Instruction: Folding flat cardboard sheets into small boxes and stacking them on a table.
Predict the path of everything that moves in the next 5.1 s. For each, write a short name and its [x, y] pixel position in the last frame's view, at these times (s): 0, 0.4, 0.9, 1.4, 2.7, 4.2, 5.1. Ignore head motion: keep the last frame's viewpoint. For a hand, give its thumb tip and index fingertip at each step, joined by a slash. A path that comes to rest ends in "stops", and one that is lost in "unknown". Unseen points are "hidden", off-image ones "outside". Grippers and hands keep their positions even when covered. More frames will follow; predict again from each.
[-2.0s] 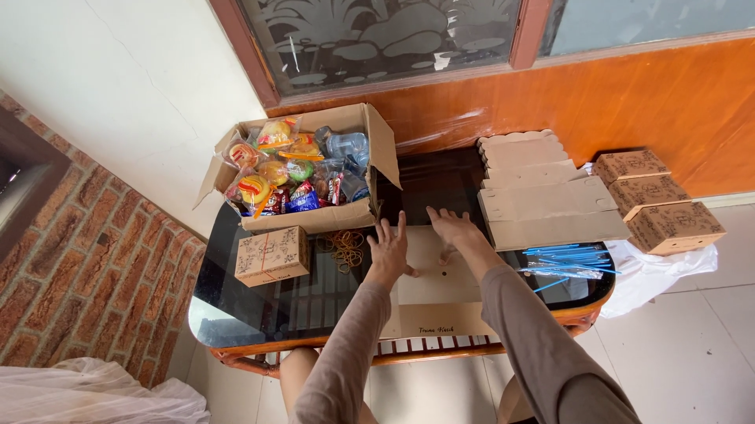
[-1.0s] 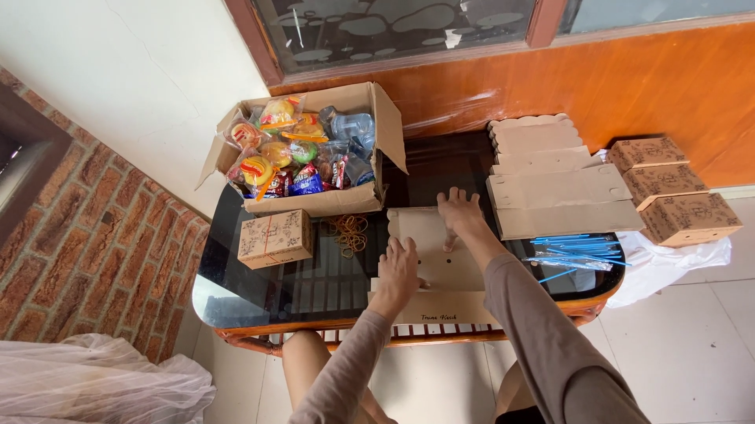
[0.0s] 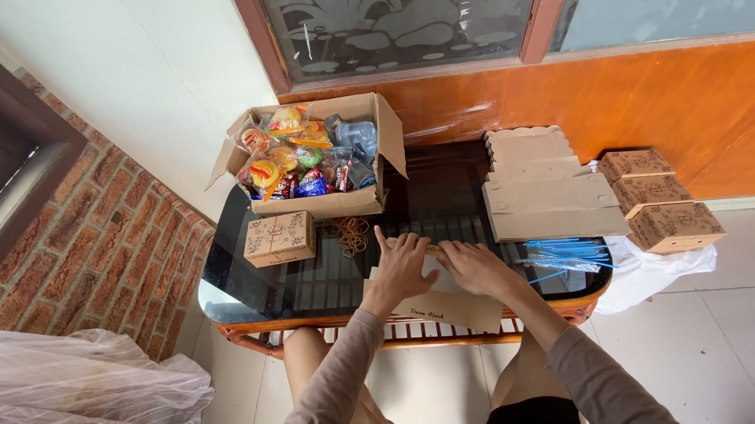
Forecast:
left hand: [435, 274]/[427, 244] [430, 298]/[427, 261] [430, 303]/[429, 273] [420, 284]/[419, 257] [416, 270]/[403, 248] [474, 338]/[449, 301] [457, 278]/[439, 245]
right hand: [441, 257]/[442, 250] [435, 271]/[436, 263] [439, 301]/[436, 280] [425, 282]/[425, 250] [453, 273]/[457, 248] [453, 271]/[458, 245] [491, 256]/[489, 236]

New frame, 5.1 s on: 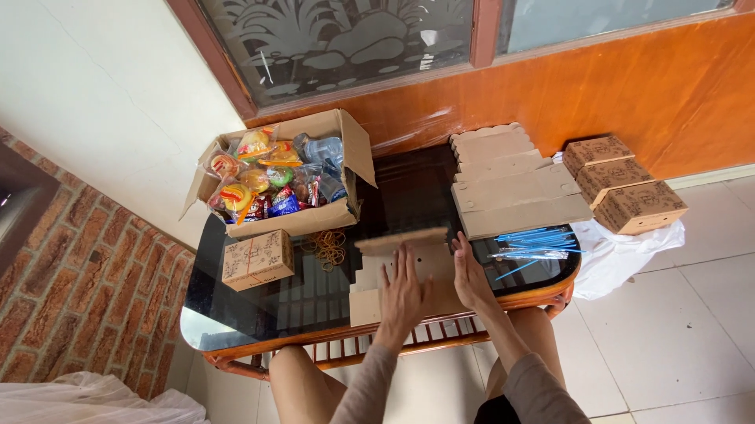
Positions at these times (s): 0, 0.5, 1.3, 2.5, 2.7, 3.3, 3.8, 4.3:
flat brown cardboard box blank: [413, 278] [414, 265] [412, 276] [408, 255] stops
left hand: [432, 278]/[412, 247] [427, 270]/[413, 243] [436, 315]/[425, 271] [429, 278]/[416, 249] [428, 276]/[416, 248] [427, 273]/[414, 245] [422, 265]/[413, 245] [425, 287]/[419, 250]
right hand: [461, 252]/[459, 234] [433, 268]/[428, 253] [426, 274]/[432, 243] [492, 274]/[489, 258] [501, 285]/[494, 271] [507, 291]/[492, 275] [467, 296]/[464, 284] [417, 330]/[435, 289]

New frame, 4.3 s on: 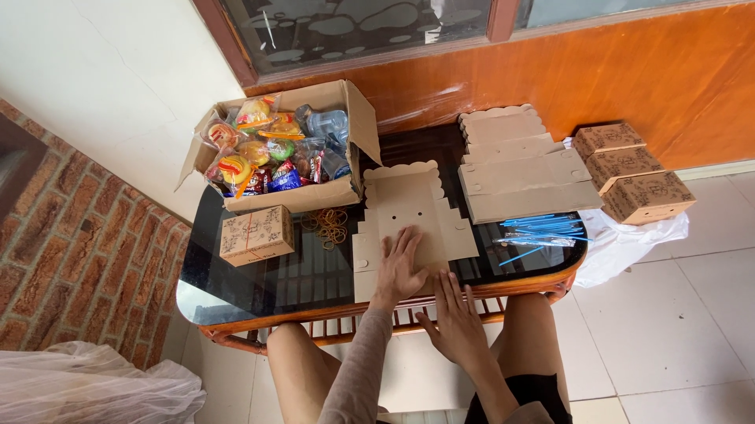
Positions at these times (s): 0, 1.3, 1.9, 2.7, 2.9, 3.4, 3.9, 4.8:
left hand: [425, 271]/[421, 234] [426, 257]/[424, 234] [426, 256]/[424, 236] [421, 258]/[423, 234] [421, 260]/[425, 234] [420, 260]/[423, 234] [422, 255]/[421, 233] [430, 259]/[422, 234]
right hand: [416, 314]/[436, 274] [427, 321]/[450, 281] [477, 257]/[481, 241] [414, 278]/[433, 254] [414, 258]/[432, 240] [416, 262]/[431, 243] [419, 319]/[441, 285] [477, 217]/[473, 220]

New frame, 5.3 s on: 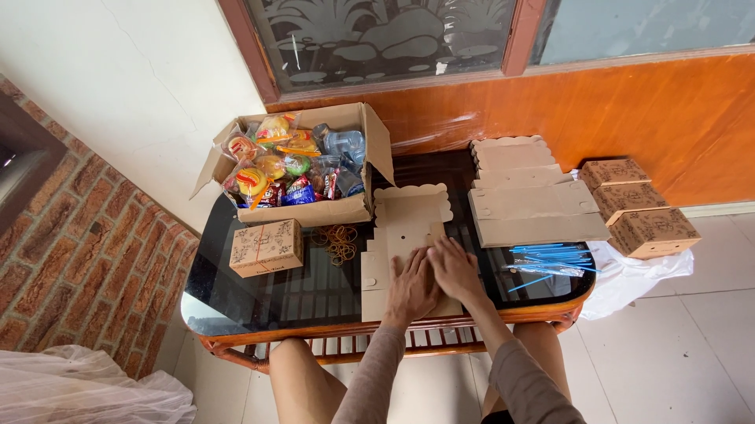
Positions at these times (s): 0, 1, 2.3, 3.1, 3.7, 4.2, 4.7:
right hand: [427, 250]/[434, 240] [419, 245]/[435, 226] [433, 309]/[451, 282] [424, 236]/[435, 224] [430, 239]/[451, 216] [420, 239]/[433, 218] [413, 207]/[429, 195]

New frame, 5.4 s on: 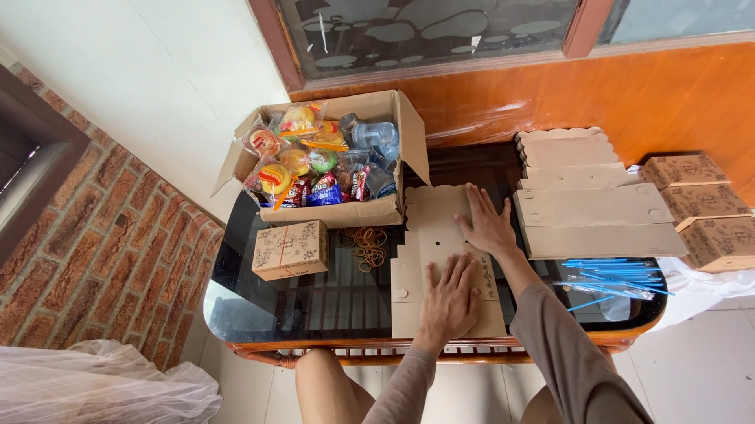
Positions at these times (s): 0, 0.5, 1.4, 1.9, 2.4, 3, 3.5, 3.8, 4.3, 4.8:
flat brown cardboard box blank: [446, 259] [447, 260] [444, 261] [444, 263] [446, 264] [455, 267] stops
left hand: [475, 293]/[476, 263] [475, 293]/[476, 263] [469, 291]/[474, 263] [467, 278]/[467, 261] [438, 269]/[436, 249] [435, 268]/[442, 256] [439, 266]/[446, 256] [447, 268]/[450, 256] [456, 281]/[463, 269] [445, 349]/[446, 308]
right hand: [453, 214]/[464, 188] [449, 220]/[465, 192] [467, 287]/[483, 266] [468, 352]/[492, 317] [424, 303]/[434, 270] [451, 299]/[465, 266] [463, 282]/[490, 248] [460, 293]/[483, 260] [470, 303]/[478, 261] [462, 294]/[478, 255]

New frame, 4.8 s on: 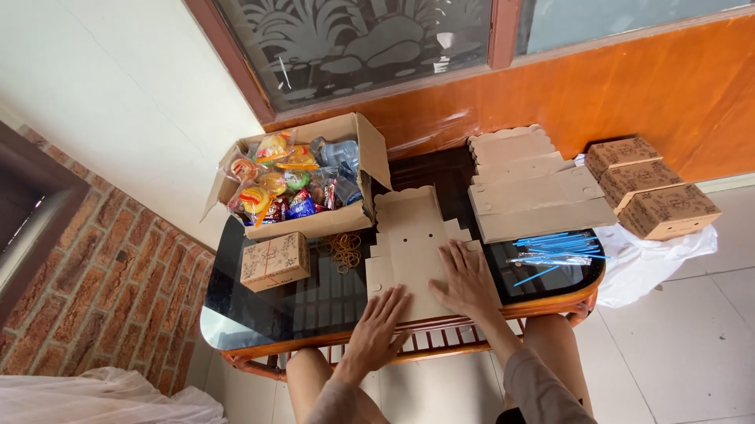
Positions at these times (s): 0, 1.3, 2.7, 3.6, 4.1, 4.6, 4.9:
left hand: [411, 329]/[409, 293] [388, 307]/[380, 298] [402, 352]/[397, 315] [414, 342]/[394, 300] [409, 336]/[397, 305] [397, 305]/[388, 289] [388, 300]/[364, 281]
right hand: [428, 282]/[439, 247] [404, 287]/[424, 252] [406, 287]/[410, 257] stops

